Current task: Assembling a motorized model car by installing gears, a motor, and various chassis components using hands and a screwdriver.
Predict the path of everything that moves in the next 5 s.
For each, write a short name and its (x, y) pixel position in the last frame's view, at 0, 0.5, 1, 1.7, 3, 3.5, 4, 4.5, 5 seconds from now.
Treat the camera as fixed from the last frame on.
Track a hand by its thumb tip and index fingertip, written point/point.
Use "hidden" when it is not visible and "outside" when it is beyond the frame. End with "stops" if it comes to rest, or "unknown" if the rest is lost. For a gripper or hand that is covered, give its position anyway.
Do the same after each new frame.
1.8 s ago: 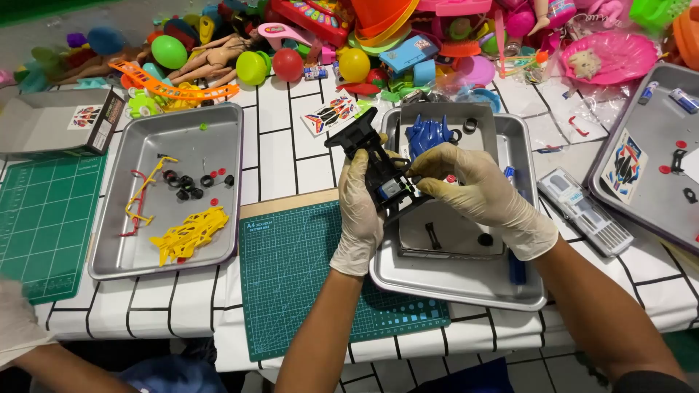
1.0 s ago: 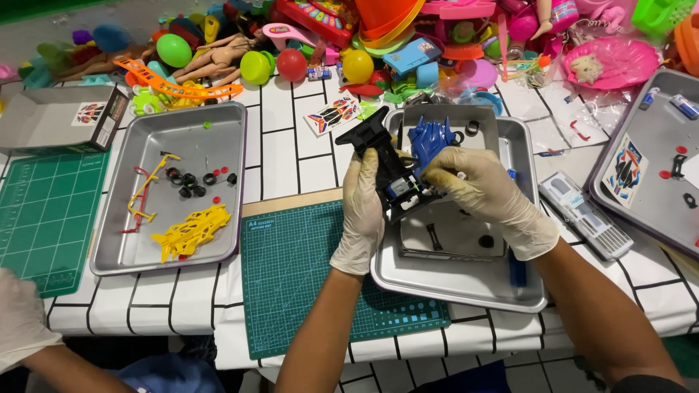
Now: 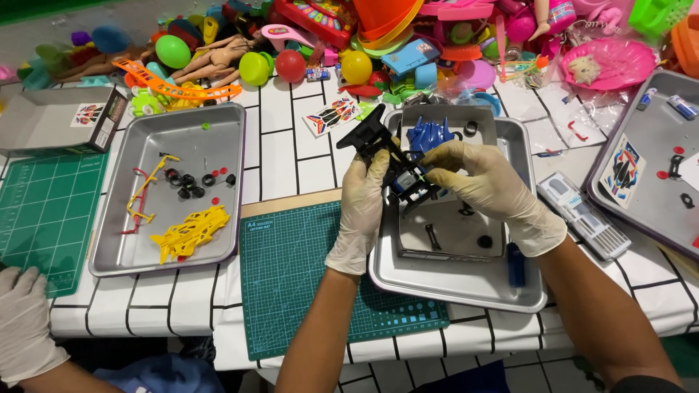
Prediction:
black model car chassis: (389, 160) (389, 160) (388, 160) (388, 168) (381, 171) (377, 169) (376, 168) (380, 164) (383, 166)
small black wheel: hidden hidden hidden (454, 180) (428, 187) (419, 183) (417, 179) (421, 173) (428, 161)
left hand: (386, 151)/(389, 144) (387, 156)/(386, 157) (387, 156)/(386, 156) (386, 152)/(387, 149) (359, 159)/(371, 150) (353, 162)/(366, 154) (362, 155)/(369, 145) (371, 151)/(382, 141) (387, 163)/(390, 149)
right hand: (424, 175)/(423, 161) (451, 143)/(428, 132) (448, 140)/(441, 131) (471, 177)/(463, 171) (434, 185)/(422, 178) (422, 190)/(416, 172) (420, 190)/(422, 168) (420, 183)/(423, 162) (430, 166)/(424, 150)

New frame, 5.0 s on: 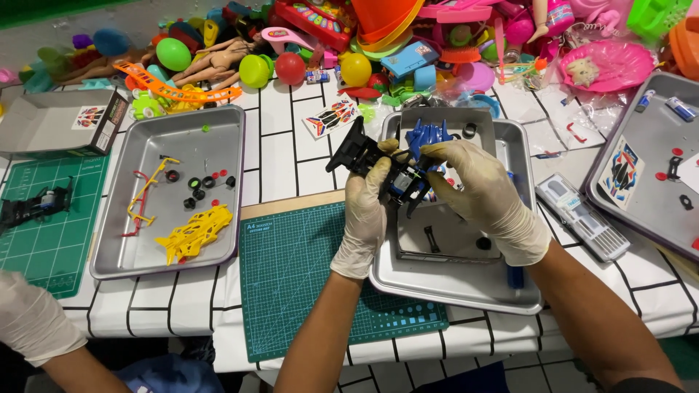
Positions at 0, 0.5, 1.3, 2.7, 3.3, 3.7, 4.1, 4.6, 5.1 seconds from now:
black model car chassis: (382, 168) (388, 167) (395, 167) (399, 149) (397, 155) (388, 159) stops
small black wheel: (427, 163) (429, 156) (435, 158) (444, 153) (436, 173) (428, 173) (427, 182) (427, 191) (429, 183)
left hand: (387, 165)/(390, 151) (401, 174)/(398, 161) (422, 164)/(411, 150) (406, 167)/(395, 153) (403, 160)/(391, 152) (404, 160)/(386, 160) (400, 177)/(388, 163) (405, 183)/(396, 173) (400, 175)/(389, 160)
right hand: (429, 168)/(423, 152) (432, 161)/(430, 145) (435, 162)/(434, 149) (439, 165)/(439, 142) (422, 181)/(430, 161) (427, 178)/(428, 163) (423, 184)/(426, 171) (426, 192)/(430, 181) (422, 197)/(428, 170)

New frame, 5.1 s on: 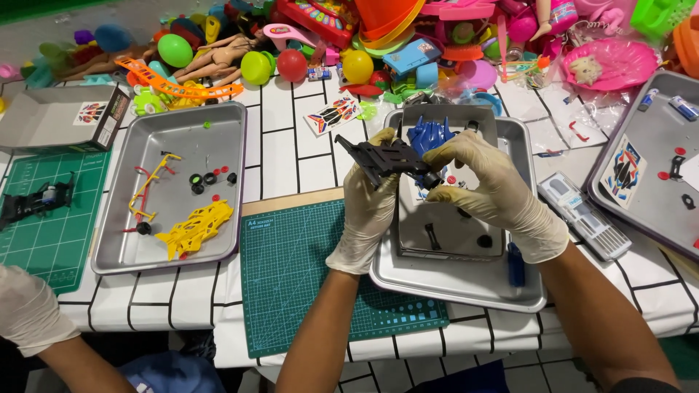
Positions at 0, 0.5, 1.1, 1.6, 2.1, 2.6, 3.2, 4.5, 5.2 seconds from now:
black model car chassis: (391, 160) (402, 173) (403, 173) (403, 173) (396, 160) (408, 149) (375, 160) (383, 160) (388, 159)
small black wheel: (430, 180) (441, 198) (441, 200) (442, 199) (428, 196) (431, 184) (405, 131) (410, 143) (411, 140)
small black wheel: hidden hidden hidden hidden (456, 138) (459, 134) (462, 130) (430, 171) (435, 174)
left hand: (401, 172)/(390, 157) (399, 184)/(390, 162) (405, 185)/(396, 161) (411, 188)/(404, 164) (402, 173)/(394, 154) (389, 150)/(388, 154) (398, 169)/(385, 154) (423, 175)/(400, 138) (426, 188)/(406, 147)
right hand: (424, 194)/(430, 167) (424, 216)/(421, 137) (425, 214)/(426, 141) (425, 211)/(427, 145) (478, 157)/(458, 120) (465, 160)/(465, 148) (460, 139)/(462, 130) (428, 180)/(432, 158) (436, 178)/(437, 166)

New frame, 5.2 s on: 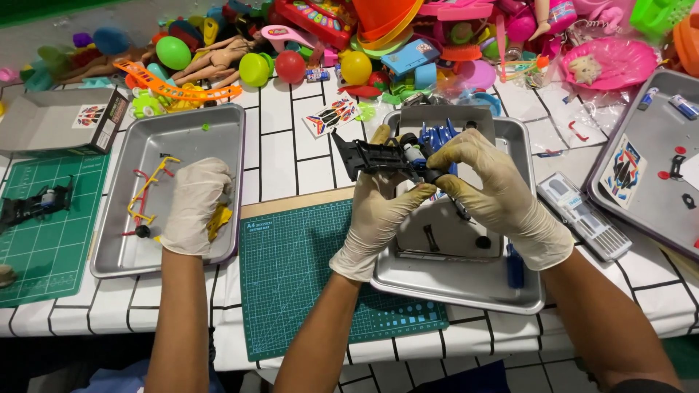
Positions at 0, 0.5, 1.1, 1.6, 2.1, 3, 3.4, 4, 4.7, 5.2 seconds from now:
black model car chassis: (386, 159) (385, 157) (393, 150) (402, 136) (407, 139) (404, 143) (399, 142) (401, 141) (367, 139) (366, 145)
blue car body shell: (439, 139) (439, 139) (439, 139) (439, 139) (439, 139) (439, 139) (439, 139) (439, 139) (436, 160) (430, 170)
small black wheel: (408, 141) (412, 138) (434, 137) (434, 163) (436, 168) (428, 171) (426, 171) (427, 170) (397, 122) (404, 140)
small black wheel: (433, 175) (430, 174) (436, 192) (384, 168) (386, 170) (381, 170) (379, 169) (379, 170) hidden hidden
left hand: (424, 188)/(404, 148) (427, 191)/(409, 150) (419, 200)/(407, 159) (409, 164)/(393, 137) (408, 164)/(394, 138) (406, 166)/(391, 141) (400, 166)/(388, 148) (403, 165)/(391, 149) (369, 180)/(361, 158) (367, 174)/(370, 170)
right hand: (433, 179)/(434, 167) (433, 178)/(437, 169) (433, 181)/(434, 123) (427, 179)/(438, 154) (452, 147)/(444, 125) (427, 181)/(425, 146) (427, 177)/(426, 161) (427, 171)/(424, 157) (444, 183)/(454, 122) (459, 157)/(439, 144)

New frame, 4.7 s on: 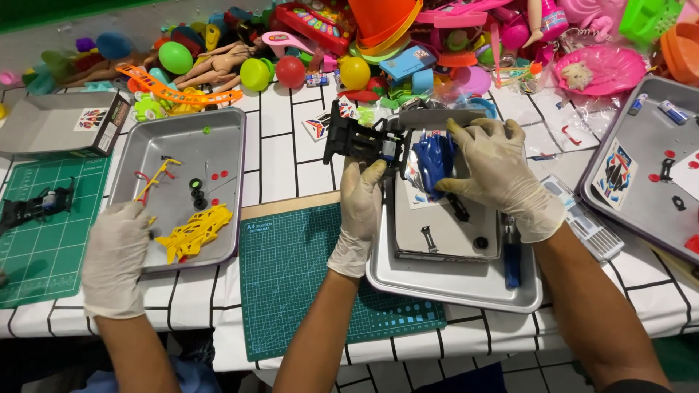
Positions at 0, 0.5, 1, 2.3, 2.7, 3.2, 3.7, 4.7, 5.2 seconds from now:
black model car chassis: (366, 142) (364, 148) (363, 151) (366, 151) (367, 150) (377, 154) (370, 152) stops
blue car body shell: (433, 162) (427, 171) (434, 167) (439, 206) (439, 206) (439, 206) (432, 205) (429, 146) (429, 146)
small black wheel: (394, 126) (401, 143) (403, 153) (404, 153) (404, 153) (411, 157) (407, 153) (404, 153) (406, 161)
black plastic motor cover: (458, 207) (458, 207) (458, 207) (458, 207) (458, 207) (458, 207) (455, 236) (455, 216) (455, 207)
left hand: (368, 182)/(359, 161) (365, 176)/(369, 172) (369, 174)/(367, 169) (377, 173)/(373, 165) (375, 169)/(377, 162) (377, 166)/(386, 176) (372, 173)/(376, 171) (371, 175)/(372, 168) (382, 173)/(378, 167)
right hand: (441, 185)/(450, 125) (455, 159)/(436, 147) (452, 157)/(455, 150) (468, 146)/(457, 139) (468, 139)/(461, 132) (473, 148)/(469, 128) (439, 231)/(443, 186) (452, 223)/(449, 209) (448, 197)/(447, 188)

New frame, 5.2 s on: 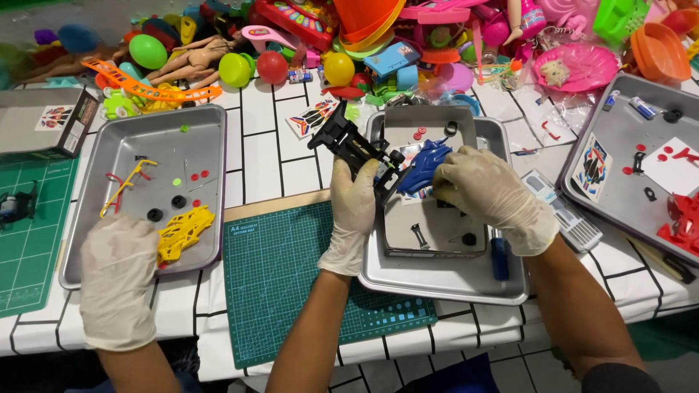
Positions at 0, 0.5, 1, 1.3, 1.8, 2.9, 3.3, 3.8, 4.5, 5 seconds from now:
black model car chassis: (357, 151) (357, 150) (356, 148) (355, 148) (358, 148) (360, 150) (365, 150) (380, 164) (387, 175) (386, 177)
left hand: (371, 169)/(367, 163) (372, 168)/(365, 163) (369, 168)/(364, 164) (368, 169)/(363, 165) (369, 166)/(363, 164) (376, 165)/(367, 165) (379, 170)/(369, 166) (377, 157)/(380, 151) (365, 162)/(378, 164) (361, 159)/(373, 165)
right hand: (438, 193)/(436, 183) (437, 193)/(426, 181) (425, 211)/(410, 201) (435, 198)/(417, 187) (454, 188)/(442, 186) (445, 218)/(439, 210) (417, 169)/(418, 163) (379, 137)/(377, 132) (374, 133)/(373, 139) (378, 143)/(372, 147)

